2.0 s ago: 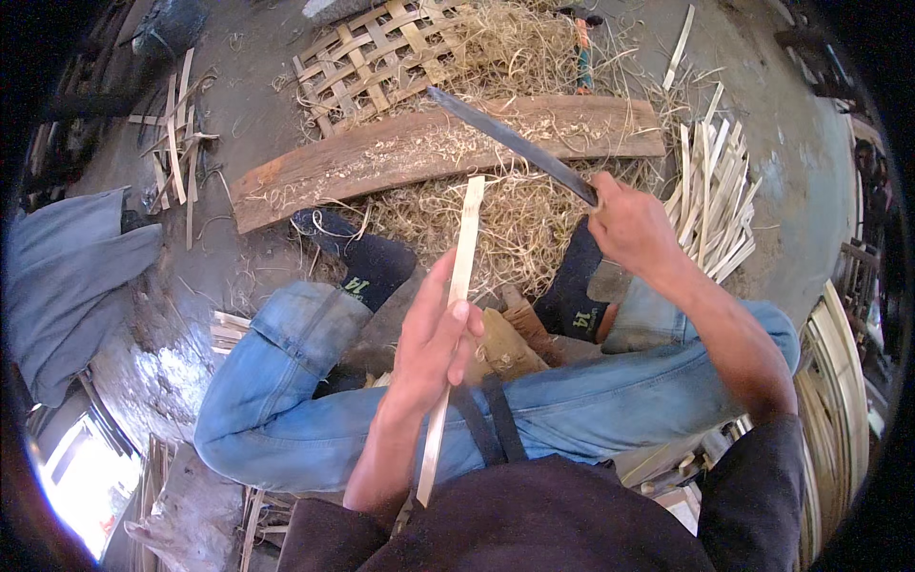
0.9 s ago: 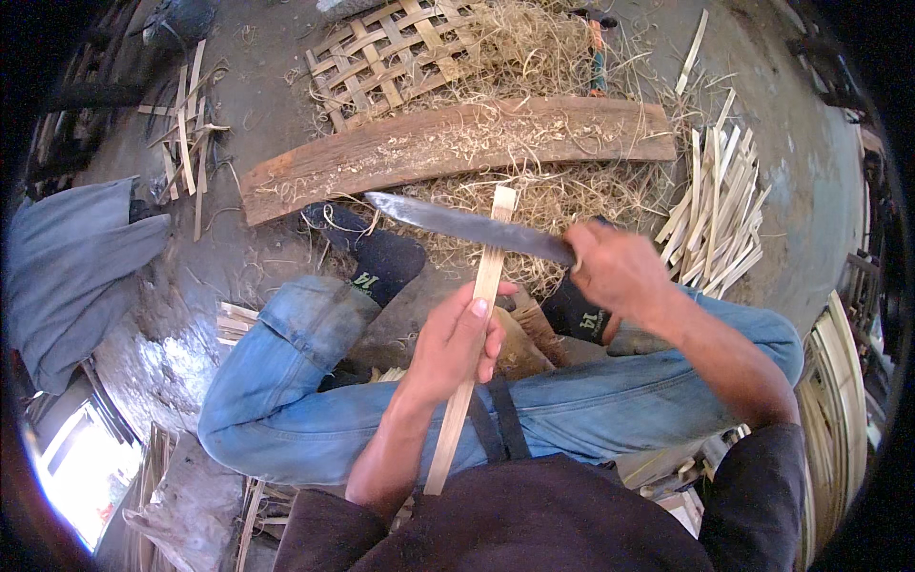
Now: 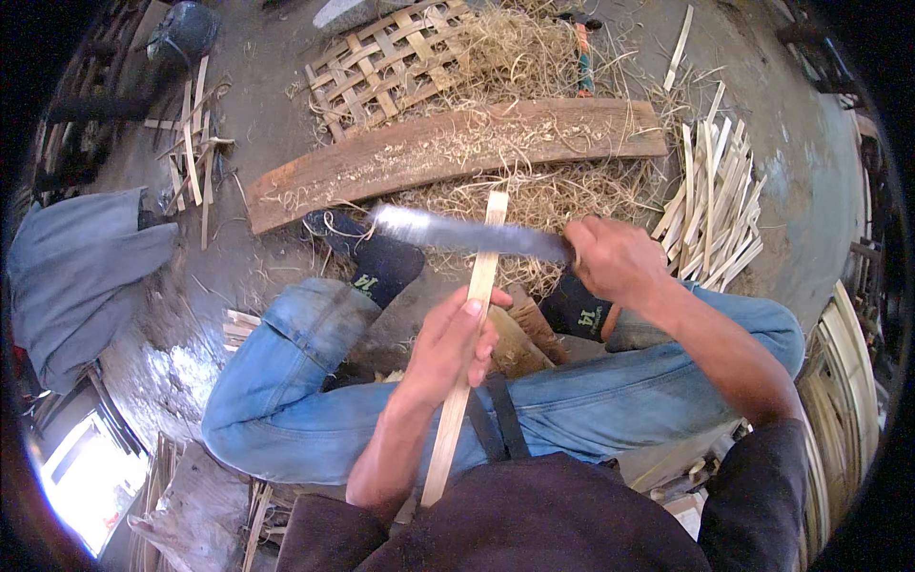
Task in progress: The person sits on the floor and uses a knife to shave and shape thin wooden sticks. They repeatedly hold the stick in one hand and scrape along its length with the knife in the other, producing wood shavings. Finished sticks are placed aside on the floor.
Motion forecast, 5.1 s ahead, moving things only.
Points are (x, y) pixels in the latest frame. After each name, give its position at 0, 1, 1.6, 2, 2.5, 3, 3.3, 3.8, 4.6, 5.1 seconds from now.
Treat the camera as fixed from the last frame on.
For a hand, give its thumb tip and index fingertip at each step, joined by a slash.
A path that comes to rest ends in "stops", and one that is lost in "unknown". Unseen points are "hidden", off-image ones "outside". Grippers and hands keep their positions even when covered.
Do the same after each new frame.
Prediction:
long knife with wooden handle: (500, 239) (522, 157) (405, 195) (397, 203) (396, 206) (377, 212) (370, 217) (326, 271) (427, 199) (431, 191)
thin flat wooden stick: (473, 317) (331, 194) (294, 206) (301, 205) (286, 214) (320, 230) (314, 213) (321, 213) stops
left hand: (474, 300)/(502, 304) (267, 194)/(250, 172) (248, 241)/(237, 211) (254, 247)/(262, 223) (245, 248)/(242, 240) (264, 243)/(249, 241) (253, 245)/(244, 245) (260, 250)/(248, 254) (250, 252)/(243, 257) (245, 248)/(249, 255)
right hand: (590, 237)/(589, 227) (565, 251)/(583, 228) (456, 267)/(453, 229) (439, 263)/(444, 229) (444, 269)/(452, 240) (421, 287)/(435, 244) (412, 297)/(422, 247) (386, 323)/(395, 283) (462, 235)/(475, 220) (437, 256)/(463, 240)

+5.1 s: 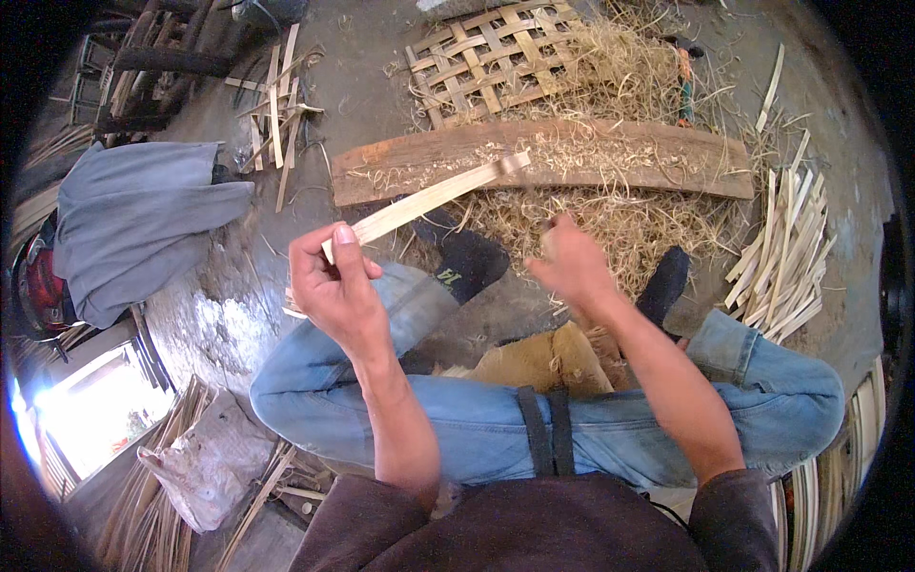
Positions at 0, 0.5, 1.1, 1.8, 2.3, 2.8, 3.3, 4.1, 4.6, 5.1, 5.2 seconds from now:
long knife with wooden handle: (529, 197) (411, 278) (518, 213) (550, 198) (551, 201) (450, 236) (552, 184) (481, 222) (516, 201) (540, 190) (547, 190)
thin flat wooden stick: (429, 199) (434, 201) (445, 204) (442, 205) (449, 198) (440, 194) (440, 189) (456, 184) (456, 187) (461, 192) (463, 191)
left hand: (340, 227)/(341, 234) (347, 236)/(351, 252) (351, 236)/(352, 252) (358, 238)/(354, 240) (366, 238)/(367, 239) (351, 236)/(359, 246) (353, 230)/(359, 246) (345, 239)/(371, 224) (354, 248)/(376, 226) (357, 249)/(382, 227) (357, 253)/(382, 230)
right hand: (526, 264)/(552, 251) (473, 332)/(485, 301) (539, 264)/(551, 254) (564, 249)/(576, 242) (535, 258)/(561, 243) (495, 299)/(507, 272) (562, 240)/(568, 225) (504, 283)/(512, 256) (531, 260)/(541, 242) (554, 241)/(566, 227) (559, 233)/(571, 221)

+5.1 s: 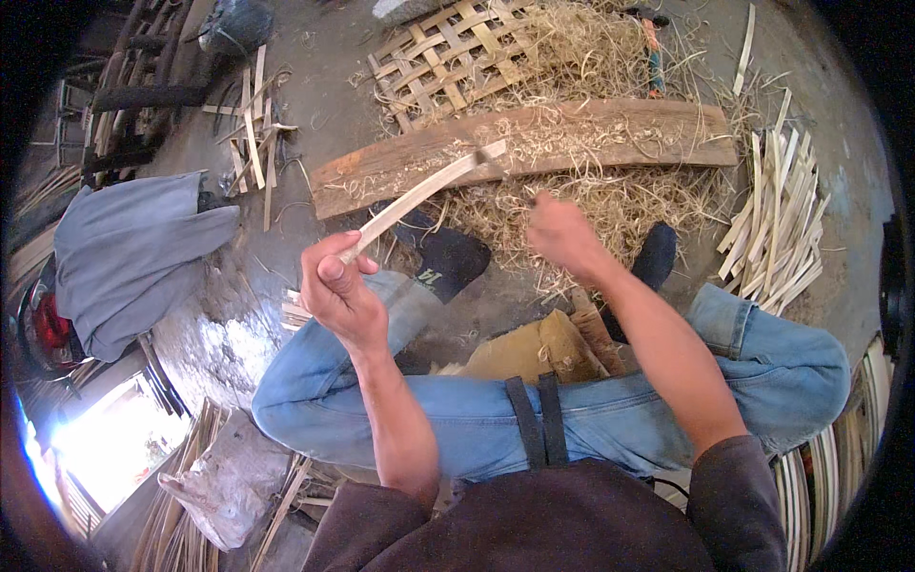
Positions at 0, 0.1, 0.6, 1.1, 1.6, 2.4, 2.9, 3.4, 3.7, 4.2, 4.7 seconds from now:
long knife with wooden handle: (512, 180) (519, 179) (527, 177) (515, 185) (514, 196) (423, 244) (382, 272) (374, 279) (371, 292) (438, 249) (446, 209)
thin flat wooden stick: (417, 194) (418, 194) (405, 202) (396, 209) (381, 212) (368, 227) (398, 204) (363, 218) (352, 223) (357, 224) (351, 215)
left hand: (320, 263)/(349, 238) (321, 266)/(349, 240) (323, 256)/(348, 235) (302, 266)/(327, 247) (288, 270)/(311, 253) (273, 270)/(301, 268) (313, 260)/(315, 254) (287, 263)/(301, 258) (288, 271)/(298, 262) (274, 270)/(288, 261) (246, 269)/(270, 249)
right hand: (532, 229)/(543, 214) (536, 222)/(547, 207) (548, 230)/(557, 215) (541, 239)/(550, 222) (542, 241)/(550, 225) (447, 307)/(464, 282) (433, 333)/(439, 297) (416, 357)/(430, 320) (411, 367)/(423, 326) (446, 310)/(456, 284) (468, 270)/(483, 253)

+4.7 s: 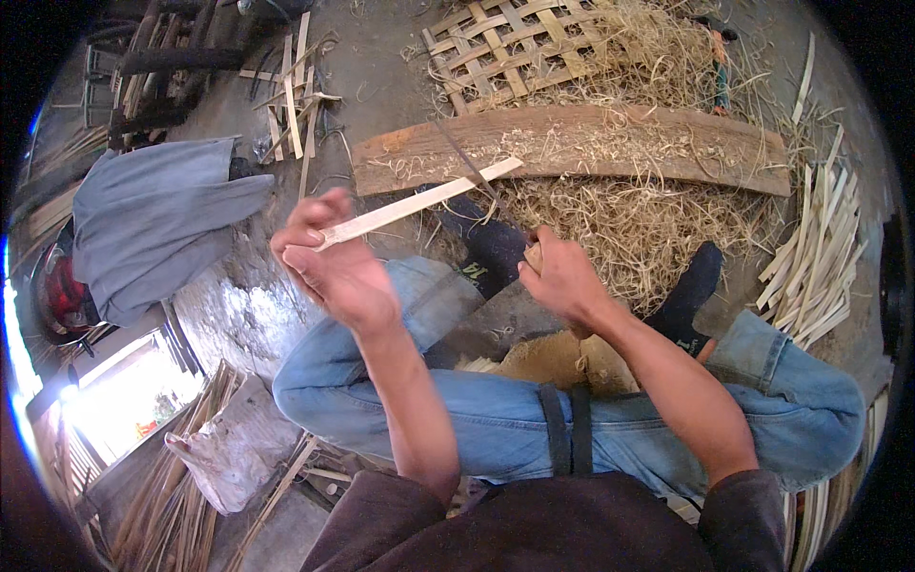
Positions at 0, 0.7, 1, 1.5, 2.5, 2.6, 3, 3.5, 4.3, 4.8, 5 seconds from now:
long knife with wooden handle: (500, 202) (502, 224) (499, 217) (532, 207) (524, 203) (461, 237) (460, 242) (496, 220) (535, 202) stops
thin flat wooden stick: (409, 206) (440, 186) (433, 192) (421, 192) (415, 208) (421, 208) (420, 214) (421, 214) (392, 221) (408, 223) (410, 225)
left hand: (283, 258)/(312, 234) (285, 270)/(334, 240) (267, 267)/(314, 245) (259, 267)/(308, 247) (265, 294)/(315, 268) (269, 298)/(319, 272) (281, 304)/(329, 278) (288, 306)/(332, 281) (246, 338)/(289, 310) (276, 294)/(318, 281) (273, 302)/(317, 285)
right hand: (517, 269)/(534, 252) (519, 269)/(524, 246) (524, 261)/(533, 246) (542, 256)/(556, 242) (542, 262)/(555, 251) (497, 292)/(510, 275) (508, 283)/(513, 260) (530, 264)/(540, 246) (559, 249)/(574, 236) (552, 262)/(561, 244) (558, 261)/(566, 241)

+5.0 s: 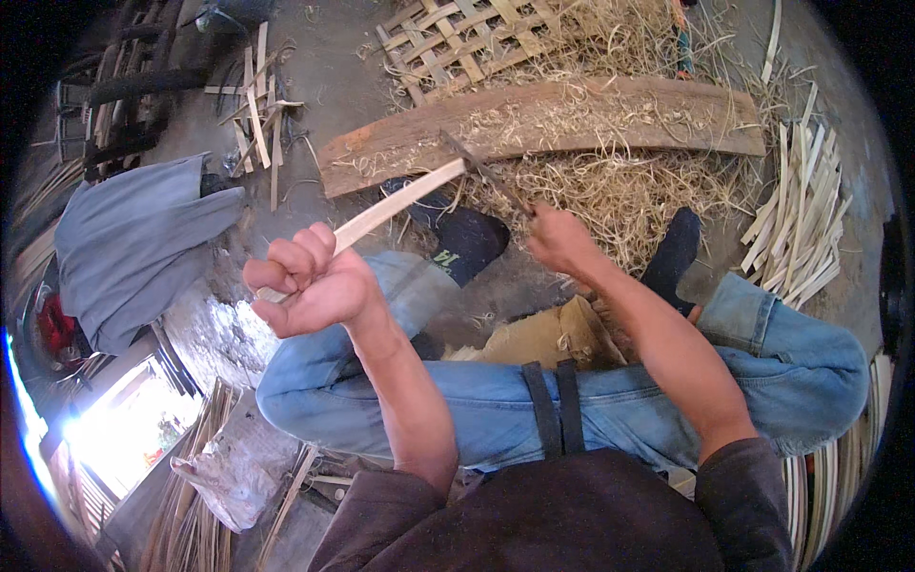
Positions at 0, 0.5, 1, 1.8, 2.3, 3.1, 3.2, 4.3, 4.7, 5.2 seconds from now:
long knife with wooden handle: (505, 190) (492, 198) (462, 217) (525, 204) (528, 211) (528, 211) (528, 211) (586, 199) (606, 164) (586, 160)
thin flat wooden stick: (369, 219) (351, 226) (365, 222) (403, 221) (438, 177) hidden hidden hidden hidden hidden
thin flat wooden stick: hidden hidden hidden hidden hidden hidden hidden (351, 283) (349, 286) (234, 321)
left hand: (243, 308)/(285, 287) (235, 302)/(271, 291) (239, 293)/(271, 277) (236, 287)/(254, 296) (272, 230)/(270, 205) (312, 202)/(318, 181) (299, 210)/(305, 189) (371, 271)/(356, 282) (361, 275)/(345, 285) (230, 323)/(235, 307)
right hand: (530, 241)/(537, 221) (518, 249)/(526, 231) (489, 269)/(500, 254) (567, 170)/(555, 188) (690, 111)/(669, 110) (801, 268)/(798, 269) (802, 265)/(799, 266) (613, 217)/(611, 180) (640, 202)/(643, 163) (618, 196)/(618, 190)

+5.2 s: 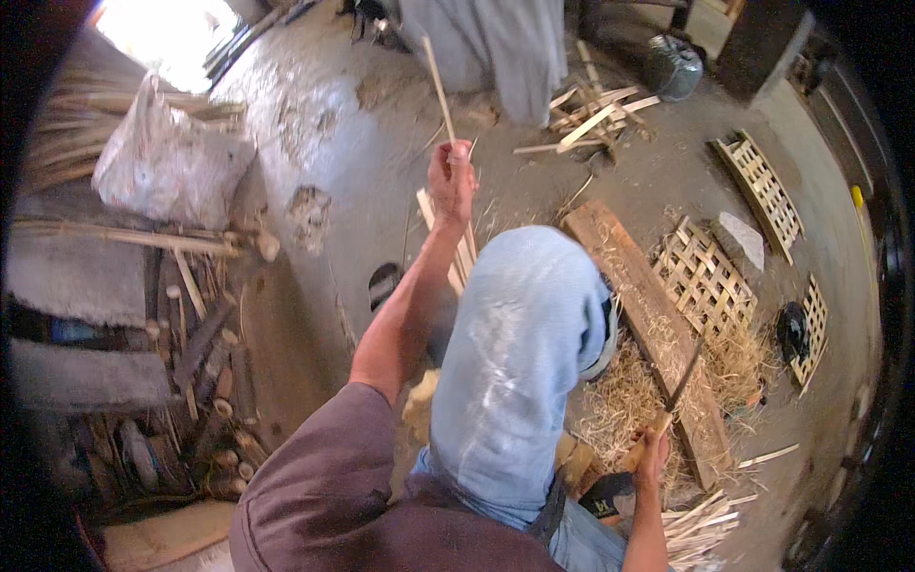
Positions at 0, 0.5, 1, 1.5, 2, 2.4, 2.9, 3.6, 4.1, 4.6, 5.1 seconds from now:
long knife with wooden handle: (673, 400) (681, 392) (638, 395) (639, 385) (643, 374) (635, 325) (646, 340) (641, 349) (644, 373) (613, 300) (622, 306)
thin flat wooden stick: (455, 150) (683, 178) (668, 295) (666, 295) (691, 313) (685, 309) (690, 316) (686, 314) (679, 308) (654, 274) (648, 269)
left hand: (458, 148)/(468, 149) (682, 181)/(688, 175) (671, 312)/(676, 303) (678, 275)/(677, 259) (683, 256)/(678, 276) (675, 254)/(657, 266) (690, 271)/(665, 280) (685, 262)/(660, 273) (671, 240)/(653, 260) (638, 204)/(644, 210) (630, 195)/(638, 199)
right hand: (651, 428)/(647, 425) (647, 422)/(653, 420) (608, 424)/(625, 418) (608, 416)/(624, 409) (614, 406)/(626, 401) (610, 371)/(623, 358) (620, 368)/(623, 368) (619, 383)/(626, 383) (620, 403)/(627, 405) (582, 341)/(590, 345) (593, 340)/(599, 340)

